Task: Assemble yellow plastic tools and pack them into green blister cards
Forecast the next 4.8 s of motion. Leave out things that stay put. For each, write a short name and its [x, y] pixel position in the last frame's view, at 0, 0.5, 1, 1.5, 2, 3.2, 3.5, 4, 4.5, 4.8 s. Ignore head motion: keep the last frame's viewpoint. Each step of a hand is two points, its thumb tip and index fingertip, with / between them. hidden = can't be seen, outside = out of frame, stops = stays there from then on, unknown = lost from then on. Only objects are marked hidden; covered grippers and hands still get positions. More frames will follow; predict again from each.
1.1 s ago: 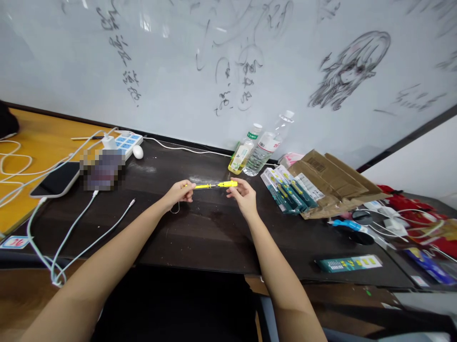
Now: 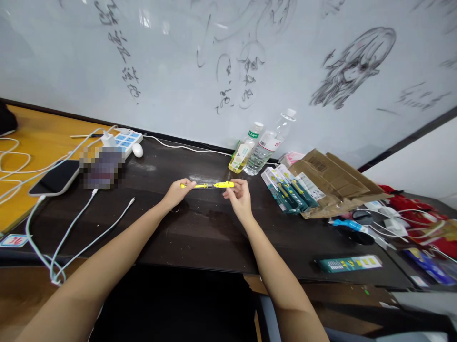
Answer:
right hand: [228, 189]/[231, 182] [230, 187]/[230, 186] [229, 185]/[229, 194] [237, 183]/[231, 200] [229, 187]/[229, 185] [228, 188]/[228, 185] [228, 188]/[229, 187] [229, 188]/[231, 187] [231, 186]/[228, 188] [234, 184]/[227, 188]

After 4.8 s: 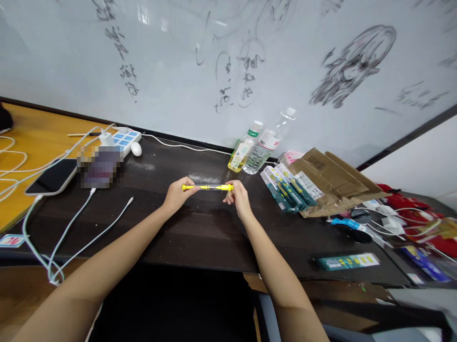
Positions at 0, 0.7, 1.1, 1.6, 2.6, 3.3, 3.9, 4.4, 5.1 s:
left hand: [199, 187]/[193, 189] [202, 190]/[197, 194] stops

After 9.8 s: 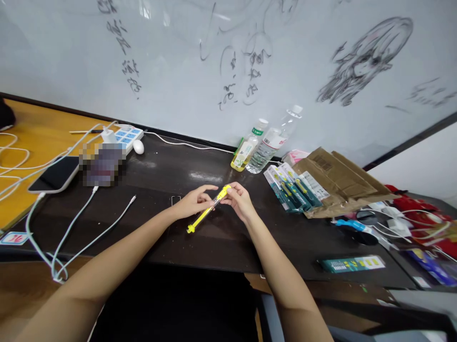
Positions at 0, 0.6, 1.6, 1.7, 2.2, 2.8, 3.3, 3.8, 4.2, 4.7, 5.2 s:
yellow plastic spring scale: [208, 209] [200, 211] [187, 198] [189, 199] [189, 204] [196, 204] [197, 206] [198, 208] [199, 209] [196, 209] [195, 214]
metal wire loop: [176, 199] [176, 199] [198, 210] [199, 210] [205, 211] [210, 204] [208, 205] [211, 205] [217, 201] [213, 194] hidden
left hand: [215, 205]/[218, 190] [209, 197]/[211, 181] [192, 179]/[192, 167] [195, 181]/[195, 168] [202, 185]/[201, 179] [203, 185]/[202, 179] [207, 189]/[204, 184] [208, 191]/[206, 186] [210, 193]/[208, 187] [211, 195]/[211, 191] [213, 204]/[214, 200]
right hand: [227, 189]/[228, 189] [218, 192]/[215, 190] [200, 217]/[200, 219] [202, 217]/[202, 219] [200, 218]/[206, 216] [216, 211]/[214, 210] [212, 209]/[212, 211] [214, 209]/[212, 210] [217, 206]/[216, 204] [215, 198]/[214, 197] [215, 196]/[214, 198]

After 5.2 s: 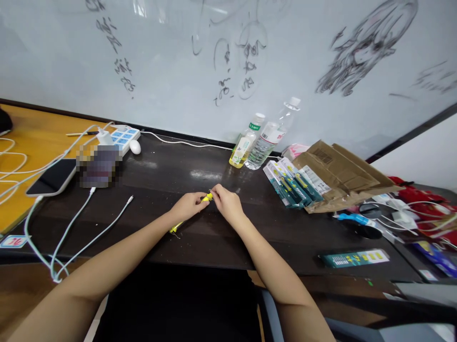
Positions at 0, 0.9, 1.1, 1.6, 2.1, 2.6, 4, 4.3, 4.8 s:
left hand: [210, 201]/[211, 197] [208, 199]/[208, 202] [207, 201]/[206, 204] [209, 199]/[208, 199] [207, 191]/[207, 191] [206, 190]/[203, 195] [205, 188]/[210, 199] [205, 187]/[207, 201] [210, 192]/[206, 196]

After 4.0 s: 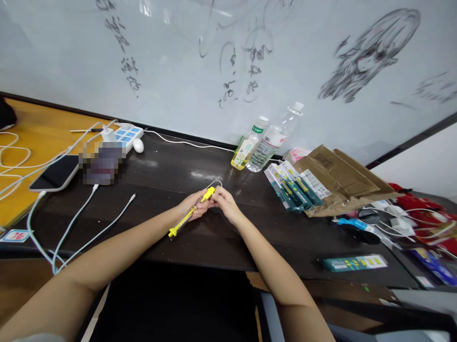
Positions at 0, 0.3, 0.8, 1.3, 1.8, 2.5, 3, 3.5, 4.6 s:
yellow plastic spring scale: [192, 211] [193, 210] [195, 211] [198, 210] [199, 207] [226, 196] [232, 195] [233, 193] [238, 191]
metal wire loop: [216, 184] [216, 184] [213, 183] [223, 190] [225, 188] [250, 176] [256, 176] [260, 178] [262, 181]
left hand: [208, 189]/[212, 200] [208, 188]/[210, 201] [213, 193]/[208, 197] [213, 204]/[211, 198] [215, 204]/[211, 198] [220, 204]/[218, 210] [218, 212]/[221, 193] [216, 209]/[215, 185] [218, 211]/[215, 216]
right hand: [210, 194]/[215, 198] [212, 193]/[216, 197] [216, 190]/[215, 194] [216, 196]/[215, 191] [213, 196]/[213, 195] [243, 175]/[236, 182] [245, 175]/[241, 183] [251, 174]/[244, 182] [255, 174]/[248, 183]

